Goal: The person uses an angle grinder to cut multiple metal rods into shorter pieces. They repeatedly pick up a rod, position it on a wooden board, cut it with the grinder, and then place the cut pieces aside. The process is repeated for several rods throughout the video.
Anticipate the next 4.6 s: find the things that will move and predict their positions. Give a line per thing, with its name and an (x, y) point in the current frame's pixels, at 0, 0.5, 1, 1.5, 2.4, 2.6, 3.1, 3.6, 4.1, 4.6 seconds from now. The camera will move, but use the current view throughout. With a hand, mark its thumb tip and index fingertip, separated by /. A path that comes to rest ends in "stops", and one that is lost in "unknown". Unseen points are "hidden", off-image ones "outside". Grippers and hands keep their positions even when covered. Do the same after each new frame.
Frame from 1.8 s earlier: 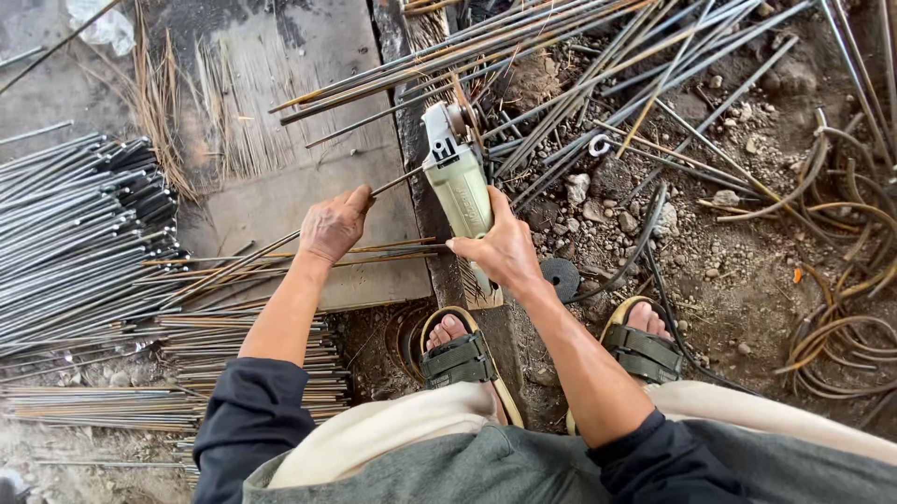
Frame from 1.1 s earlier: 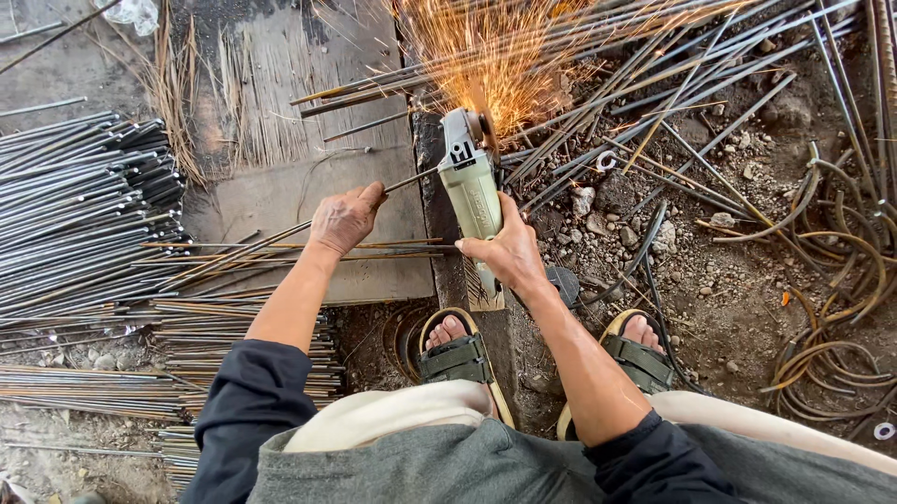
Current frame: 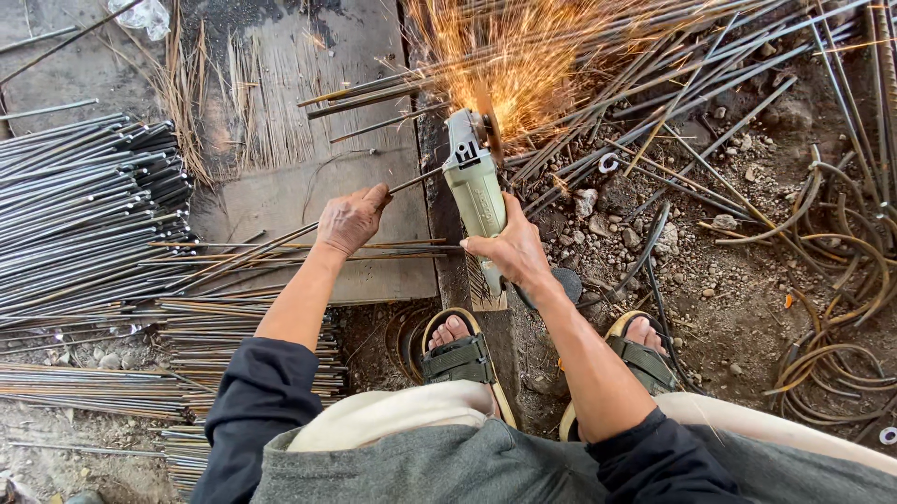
pale green angle grinder: (475, 189) (475, 184) (495, 182) (561, 155) (692, 103) (676, 92) (596, 140) (576, 175) (566, 161) (570, 143)
thin metal rods: (328, 220) (326, 223) (302, 218) (279, 248) (232, 225) (232, 225) hidden hidden hidden hidden
thin metal rods: hidden hidden hidden hidden (523, 126) (415, 138) (323, 217) (462, 139) (469, 134) (455, 143)
left hand: (384, 201)/(386, 193) (384, 201)/(387, 194) (361, 205)/(360, 205) (356, 246)/(357, 241) (550, 111)/(552, 131) (474, 121)/(472, 131) (352, 208)/(363, 187) (502, 127)/(518, 97) (502, 115)/(526, 87) (514, 117)/(505, 132)
right hand: (462, 247)/(495, 197) (462, 244)/(491, 194) (468, 255)/(504, 197) (520, 216)/(559, 165) (604, 218)/(636, 153) (593, 218)/(634, 142) (547, 227)/(581, 149) (550, 236)/(580, 155) (534, 232)/(555, 167) (539, 225)/(566, 150)

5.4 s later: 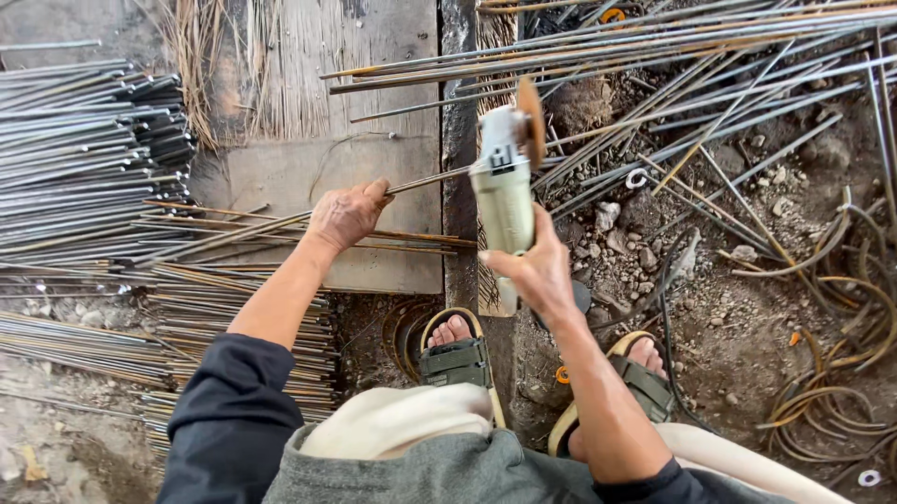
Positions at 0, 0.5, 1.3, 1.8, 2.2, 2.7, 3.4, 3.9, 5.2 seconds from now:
pale green angle grinder: (505, 189) (475, 198) (474, 204) (475, 204) (475, 205) (474, 202) (511, 190) (634, 161) (656, 172)
thin metal rods: (367, 197) (371, 200) (359, 206) (359, 207) (358, 209) (351, 217) (306, 234) (309, 246) (277, 250)
left hand: (387, 199)/(386, 183) (388, 196)/(383, 193) (388, 195)/(383, 197) (387, 197)/(382, 200) (390, 197)/(381, 201) (395, 200)/(386, 204) (359, 235)/(363, 234) (370, 253)/(372, 242) (383, 204)/(398, 185)
right hand: (486, 258)/(530, 205) (460, 263)/(497, 210) (459, 267)/(493, 217) (462, 266)/(495, 216) (467, 270)/(496, 220) (457, 265)/(489, 216) (481, 266)/(530, 201) (573, 228)/(623, 176) (598, 259)/(649, 167)

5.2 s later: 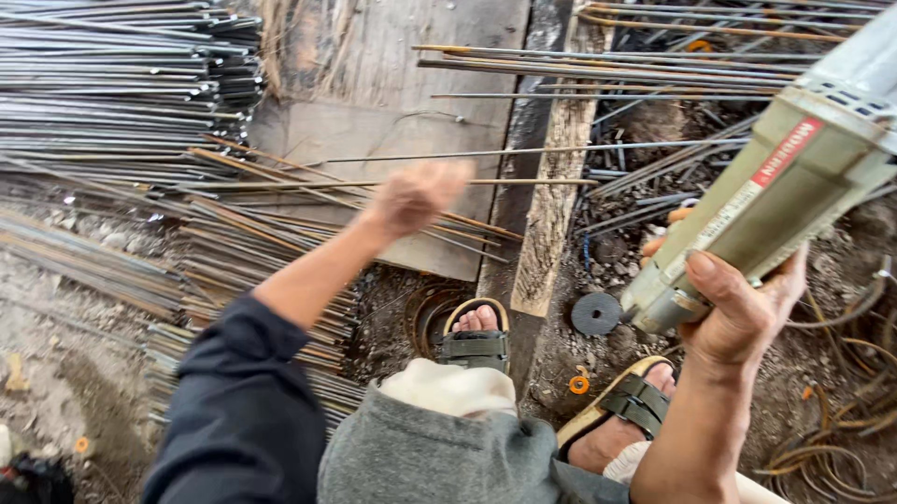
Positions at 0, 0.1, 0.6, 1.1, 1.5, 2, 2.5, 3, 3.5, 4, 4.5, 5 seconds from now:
pale green angle grinder: (771, 189) (742, 191) (740, 218) (721, 206) (774, 170) (578, 195) (530, 205) (527, 206) stops
thin metal rods: (413, 182) (478, 176) (564, 149) (561, 151) (492, 159) (409, 189) (413, 187) (410, 189) (405, 191) stops
left hand: (449, 182)/(468, 166) (518, 169)/(542, 157) (613, 140)/(646, 126) (622, 137)/(642, 127) (539, 153)/(540, 161) (430, 188)/(439, 185) (434, 186)/(440, 186) (435, 185)/(439, 185) (436, 188)/(442, 185) (435, 185)/(439, 185) (436, 187)/(441, 186) (441, 190)/(442, 190)
right hand: (697, 260)/(755, 186) (684, 261)/(735, 188) (701, 264)/(745, 205) (684, 258)/(710, 204) (698, 247)/(745, 189) (539, 253)/(586, 214) (499, 259)/(547, 220) (499, 258)/(544, 221) stops

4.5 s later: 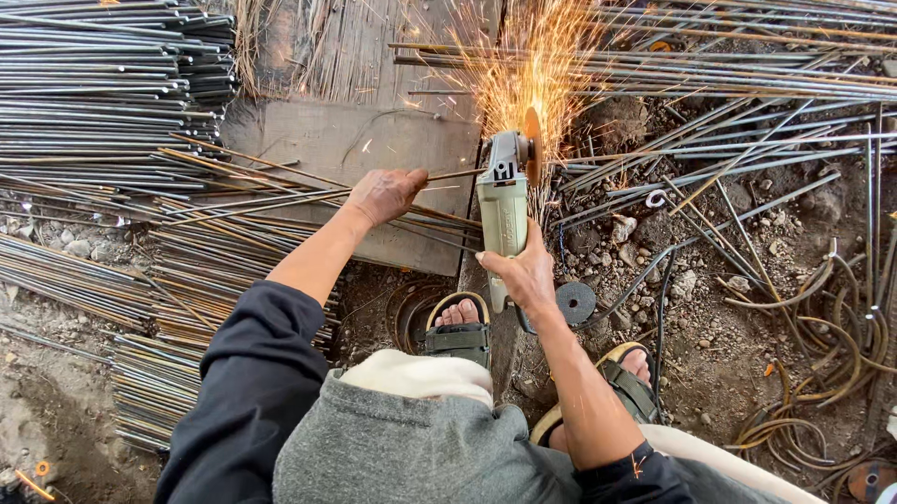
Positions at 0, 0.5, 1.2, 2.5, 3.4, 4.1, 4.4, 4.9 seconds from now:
pale green angle grinder: (505, 204) (504, 203) (583, 167) (747, 162) (705, 201) (684, 195) (685, 196) (692, 203)
thin metal rods: (385, 188) (380, 191) (330, 201) (323, 199) hidden hidden hidden hidden
thin metal rods: hidden hidden hidden (461, 145) (515, 149) (499, 129) (500, 128) (503, 134)
left hand: (415, 183)/(420, 182) (420, 186)/(422, 186) (392, 219)/(401, 220) (490, 139)/(477, 160) (554, 134)/(581, 113) (555, 128)/(558, 126) (540, 133)/(557, 138) (521, 135)/(549, 118)
right hand: (483, 256)/(521, 219) (480, 255)/(519, 217) (538, 227)/(586, 186) (675, 243)/(713, 189) (672, 241)/(713, 192) (655, 235)/(684, 189) (656, 236)/(680, 188) (665, 235)/(688, 195)

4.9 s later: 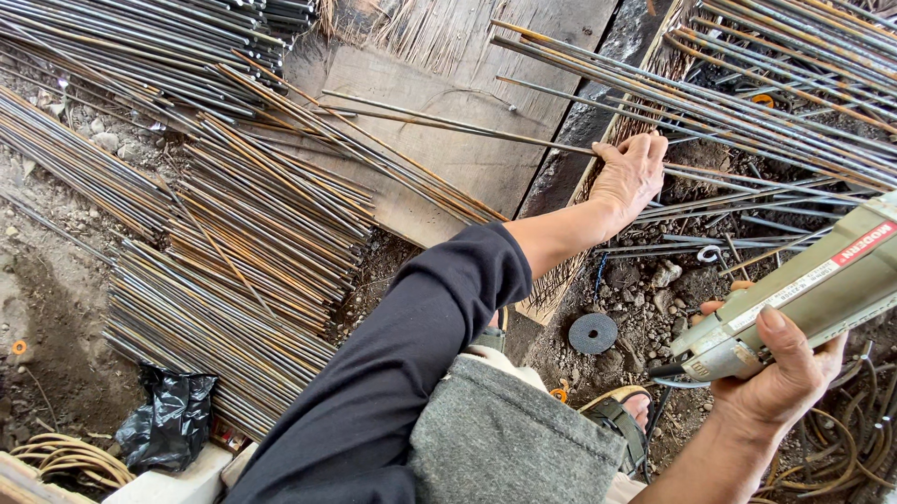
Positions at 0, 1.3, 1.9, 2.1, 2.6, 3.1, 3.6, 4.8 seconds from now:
pale green angle grinder: (799, 291) (673, 229) (603, 218) (601, 220) (598, 216) (599, 218) (598, 218) (642, 235)
thin metal rods: (582, 150) (508, 171) (543, 190) (547, 191) (536, 188) (532, 191) (529, 193) (479, 185)
left hand: (602, 156)/(635, 147) (493, 175)/(493, 176) (529, 183)/(500, 173) (529, 181)/(502, 174) (530, 181)/(506, 173) (529, 183)/(503, 175) (527, 182)/(501, 177) (497, 181)/(471, 183)
right hand: (764, 317)/(790, 278) (615, 277)/(661, 245) (569, 271)/(613, 238) (566, 270)/(610, 239) (561, 264)/(607, 234) (562, 267)/(605, 235) (563, 268)/(603, 234) (596, 286)/(644, 251)

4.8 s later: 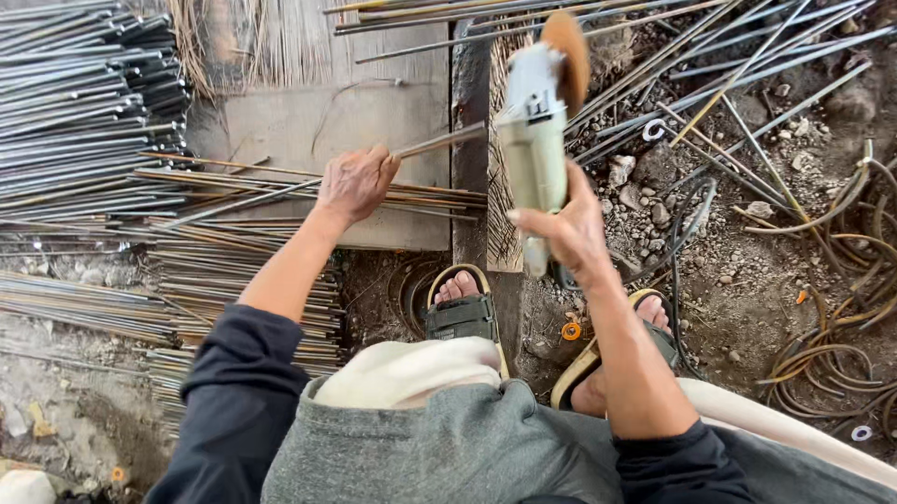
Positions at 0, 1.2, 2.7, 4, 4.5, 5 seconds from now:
pale green angle grinder: (535, 147) (824, 81) (637, 146) (622, 133) (617, 128) (678, 73)
thin metal rods: (329, 178) (257, 172) hidden hidden hidden hidden
thin metal rods: hidden (523, 55) (494, 104) (514, 113) (511, 110) (395, 128)
left hand: (399, 157)/(381, 170) (577, 27)/(574, 16) (531, 80)/(562, 53) (594, 87)/(612, 71) (589, 72)/(604, 53) (462, 111)/(462, 122)
right hand: (508, 217)/(553, 159) (719, 194)/(781, 116) (613, 194)/(645, 125) (595, 184)/(615, 133) (592, 177)/(613, 131) (611, 161)/(653, 105)

